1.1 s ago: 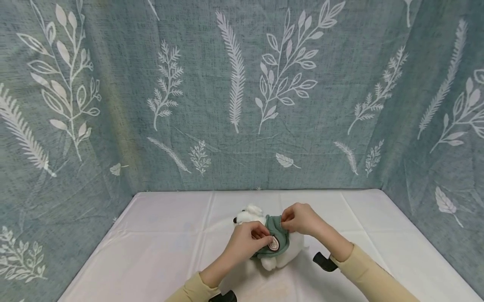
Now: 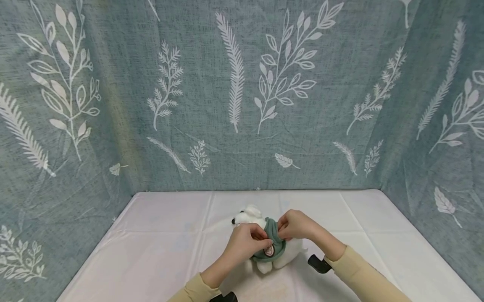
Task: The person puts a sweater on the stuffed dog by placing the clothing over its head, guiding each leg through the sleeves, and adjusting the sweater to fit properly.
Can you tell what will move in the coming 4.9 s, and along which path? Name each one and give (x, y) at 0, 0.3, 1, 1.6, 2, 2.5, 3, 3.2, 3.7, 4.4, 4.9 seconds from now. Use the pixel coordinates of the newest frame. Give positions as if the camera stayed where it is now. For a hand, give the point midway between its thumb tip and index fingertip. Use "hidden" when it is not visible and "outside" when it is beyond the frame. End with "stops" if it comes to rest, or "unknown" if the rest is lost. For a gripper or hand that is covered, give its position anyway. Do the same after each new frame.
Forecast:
green toy sweater with patch: (272, 240) (272, 239) (275, 239) (273, 241) (269, 242) (272, 237) (276, 235) (275, 236) (267, 239) (263, 239) (262, 238)
left hand: (261, 237) (261, 238) (263, 238) (256, 252) (249, 251) (261, 237) (264, 233) (263, 234) (254, 235) (253, 225) (256, 216)

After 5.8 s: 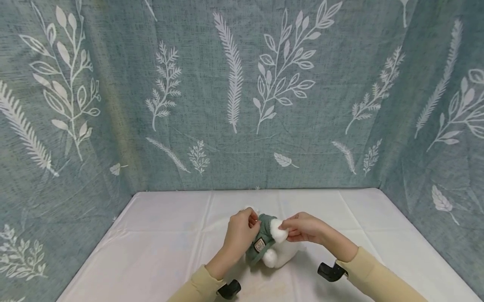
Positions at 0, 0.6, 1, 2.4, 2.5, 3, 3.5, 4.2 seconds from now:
white stuffed dog: (271, 238) (269, 237) (269, 236) (268, 226) (268, 224) (268, 218) (271, 221) (278, 227)
green toy sweater with patch: (261, 237) (259, 236) (260, 235) (265, 224) (265, 223) (268, 224) (271, 224) (279, 218)
left hand: (249, 218) (241, 223) (242, 226) (248, 230) (247, 226) (247, 214) (256, 217) (269, 223)
right hand: (270, 227) (271, 224) (268, 224) (266, 214) (267, 213) (271, 218) (274, 226) (278, 225)

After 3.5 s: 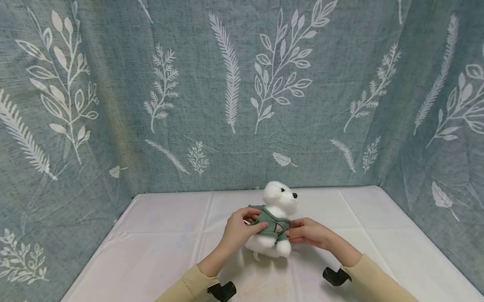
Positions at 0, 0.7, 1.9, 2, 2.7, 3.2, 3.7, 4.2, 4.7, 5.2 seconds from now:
white stuffed dog: (271, 221) (277, 227) (268, 229) (266, 230) (265, 239) (269, 246) stops
green toy sweater with patch: (271, 224) (278, 217) (270, 217) (270, 219) (266, 226) (274, 233) (272, 236) (272, 235) (275, 228) (274, 231)
left hand: (256, 217) (268, 223) (250, 220) (249, 222) (250, 242) (259, 252) (248, 232) (254, 227) (256, 220) (254, 223)
right hand: (274, 226) (277, 225) (268, 217) (268, 217) (269, 221) (281, 226) (280, 224) (274, 225) (282, 220) (281, 218)

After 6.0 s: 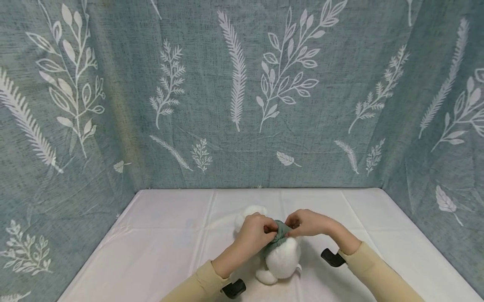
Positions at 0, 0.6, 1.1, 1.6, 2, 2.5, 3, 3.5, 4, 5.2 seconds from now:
right hand: (273, 231) (272, 228) (271, 230) (272, 229) (275, 229) (281, 236) (279, 234) (276, 234) (277, 236) (281, 223)

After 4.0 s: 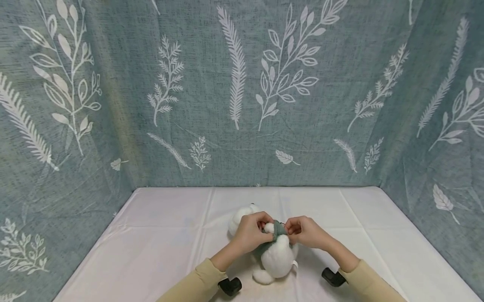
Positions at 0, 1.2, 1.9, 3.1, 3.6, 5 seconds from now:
white stuffed dog: (269, 245) (269, 244) (269, 242) (270, 214) (271, 213) (271, 226)
green toy sweater with patch: (277, 232) (273, 238) (271, 237) (278, 224) (276, 227) (271, 243)
left hand: (263, 227) (261, 221) (247, 233) (253, 218) (253, 219) (248, 195)
right hand: (276, 234) (280, 222) (273, 227) (274, 217) (274, 220) (268, 202)

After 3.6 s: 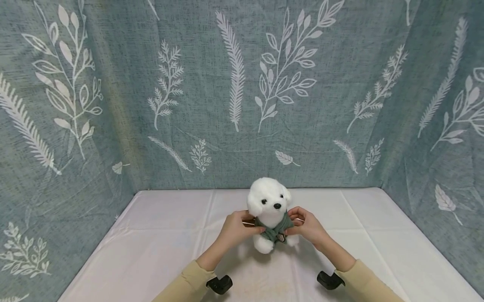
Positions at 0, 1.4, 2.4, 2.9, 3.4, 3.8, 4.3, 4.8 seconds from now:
white stuffed dog: (271, 215) (271, 228) (267, 229) (262, 224) stops
green toy sweater with patch: (276, 229) (272, 245) (273, 242) (264, 231) stops
left hand: (254, 221) (248, 197) (253, 201) (240, 192) (240, 194) (249, 200) stops
right hand: (275, 221) (269, 203) (265, 205) (271, 213) (274, 220) (265, 233) (271, 238) (276, 228)

